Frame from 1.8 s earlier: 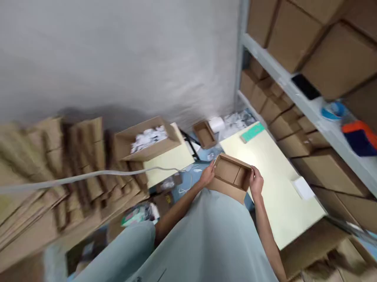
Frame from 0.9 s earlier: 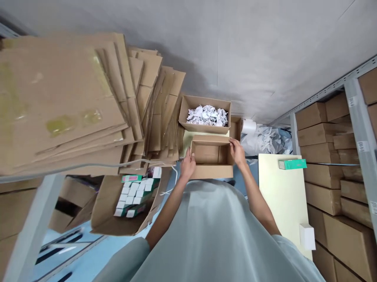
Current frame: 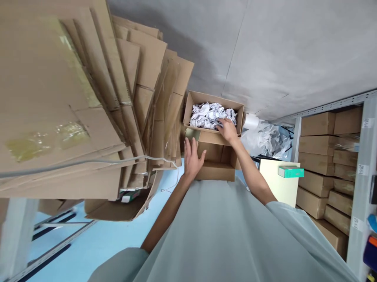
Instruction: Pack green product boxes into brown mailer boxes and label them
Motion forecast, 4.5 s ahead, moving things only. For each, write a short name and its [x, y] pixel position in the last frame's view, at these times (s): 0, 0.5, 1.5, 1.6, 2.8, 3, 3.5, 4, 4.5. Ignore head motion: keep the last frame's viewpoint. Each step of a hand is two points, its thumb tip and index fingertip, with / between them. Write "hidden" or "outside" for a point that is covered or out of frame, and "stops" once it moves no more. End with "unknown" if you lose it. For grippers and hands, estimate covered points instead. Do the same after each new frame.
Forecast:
crumpled white paper ball: hidden [219, 126] [227, 151] stops
crumpled white paper ball: hidden hidden hidden hidden [221, 115] [222, 117] [218, 153] stops
left hand: [205, 151]/[193, 138] [209, 142]/[209, 138] stops
right hand: [218, 126]/[216, 121] [217, 126]/[213, 124] [228, 137]/[226, 133] [222, 128]/[221, 125] [222, 120]/[219, 113] [222, 119]/[222, 111] [219, 160]/[219, 151] [212, 120]/[212, 109] [214, 120]/[215, 108]

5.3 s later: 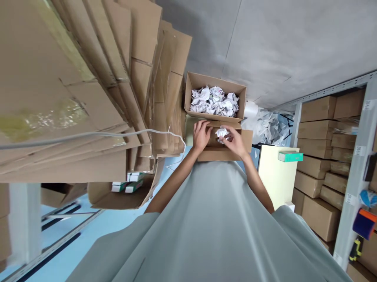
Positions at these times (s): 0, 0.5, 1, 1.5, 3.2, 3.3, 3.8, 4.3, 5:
brown mailer box: [220, 142] [221, 143] [230, 153] [269, 183] [284, 189] stops
crumpled white paper ball: [230, 135] [230, 135] [246, 153] [284, 196] [282, 196] [282, 196] hidden hidden hidden
crumpled white paper ball: [223, 139] [223, 139] [237, 156] [276, 192] [277, 187] [278, 187] [281, 188] hidden hidden
crumpled white paper ball: [221, 133] [216, 139] [229, 152] [270, 183] hidden [275, 182] [281, 182] hidden hidden
left hand: [211, 127]/[212, 123] [208, 129]/[211, 124] [220, 144]/[220, 132] [263, 173]/[268, 163] [275, 183]/[275, 182] [276, 181]/[277, 180] [282, 184]/[283, 182] [292, 162]/[296, 155] [281, 157]/[283, 151]
right hand: [221, 138]/[220, 126] [240, 145]/[244, 140] [248, 161]/[248, 156] [276, 202]/[276, 198] [275, 189]/[273, 185] [275, 189]/[274, 186] [275, 190]/[278, 189] [302, 187]/[300, 183] [300, 166]/[299, 159]

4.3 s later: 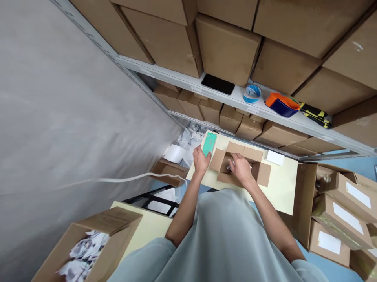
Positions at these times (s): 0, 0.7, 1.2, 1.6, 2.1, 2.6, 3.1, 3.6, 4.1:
green product box: [209, 144] [206, 144] [224, 155] [243, 167] [239, 166] [243, 164] stops
left hand: [208, 153]/[202, 144] [206, 156]/[201, 150] [208, 163]/[214, 149] [229, 169]/[238, 160] [228, 167]/[234, 160] [228, 162]/[228, 164] [220, 167]/[217, 158] [227, 171]/[220, 158] [227, 172]/[224, 155]
right hand: [231, 160]/[229, 156] [215, 144]/[210, 138] [240, 162]/[233, 145] [251, 176]/[253, 163] [251, 171]/[249, 163] [265, 175]/[266, 168] [264, 178]/[270, 169] [247, 190]/[255, 173] [255, 181]/[256, 172]

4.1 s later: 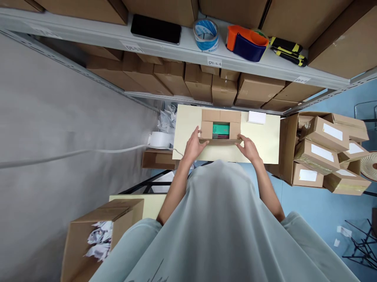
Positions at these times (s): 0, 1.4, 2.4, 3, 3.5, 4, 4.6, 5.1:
brown mailer box: [221, 129] [221, 133] [221, 132] [211, 154] [149, 230] [131, 255] [136, 248] [134, 248]
green product box: [221, 130] hidden hidden hidden [130, 262] outside stops
left hand: [206, 143]/[199, 125] [208, 131]/[207, 129] [208, 130]/[200, 126] [196, 157]/[192, 155] [142, 243]/[143, 241] [133, 272]/[135, 264] [158, 252]/[130, 257] [129, 253]/outside
right hand: [236, 144]/[236, 135] [236, 133]/[236, 133] [235, 131]/[235, 131] [225, 149]/[225, 146] [147, 225]/[157, 207] [124, 248]/[131, 231] [128, 240]/[115, 237] [72, 262]/[70, 258]

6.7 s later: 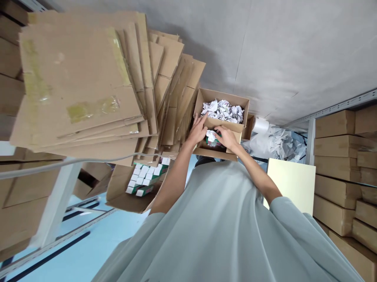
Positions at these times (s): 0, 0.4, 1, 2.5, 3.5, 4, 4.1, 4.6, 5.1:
crumpled white paper ball: hidden [229, 108] [223, 106] [216, 136] [216, 136] [216, 136] [216, 136] [216, 136] hidden
crumpled white paper ball: hidden hidden hidden [232, 110] [221, 140] [219, 135] [219, 135] [219, 135] hidden
left hand: [205, 128]/[207, 113] [205, 129]/[207, 112] [206, 128]/[207, 112] [205, 129]/[207, 112] [206, 129]/[208, 112] [209, 134]/[204, 120] [209, 141]/[208, 131] [208, 142]/[203, 127] [207, 142]/[204, 127]
right hand: [215, 134]/[214, 131] [228, 111]/[228, 104] [229, 110]/[226, 103] [235, 110]/[232, 108] [222, 144]/[219, 133] [232, 146]/[230, 139] [230, 152]/[228, 145] [236, 146]/[236, 137] [236, 140]/[238, 141]

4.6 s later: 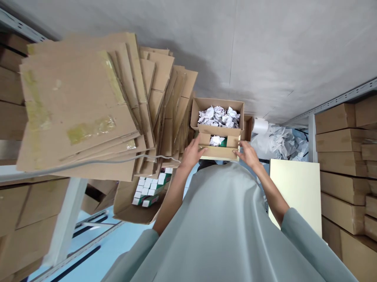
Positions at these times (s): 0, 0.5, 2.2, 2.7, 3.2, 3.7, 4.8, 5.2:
brown mailer box: [219, 143] [219, 146] [291, 227] [318, 237] [315, 235] [342, 254] [337, 251] [338, 246]
orange and blue tape dispenser: hidden hidden outside outside outside outside outside [321, 242]
left hand: [207, 148]/[201, 134] [206, 149]/[202, 134] [278, 199]/[278, 189] [303, 207]/[300, 199] [301, 206]/[299, 197] [321, 219]/[332, 218] outside [346, 239]/[342, 234]
right hand: [235, 151]/[235, 141] [235, 144]/[237, 144] [293, 240]/[282, 226] [314, 249]/[305, 239] [311, 246]/[302, 237] [328, 250]/[333, 248] outside [320, 244]/[316, 245]

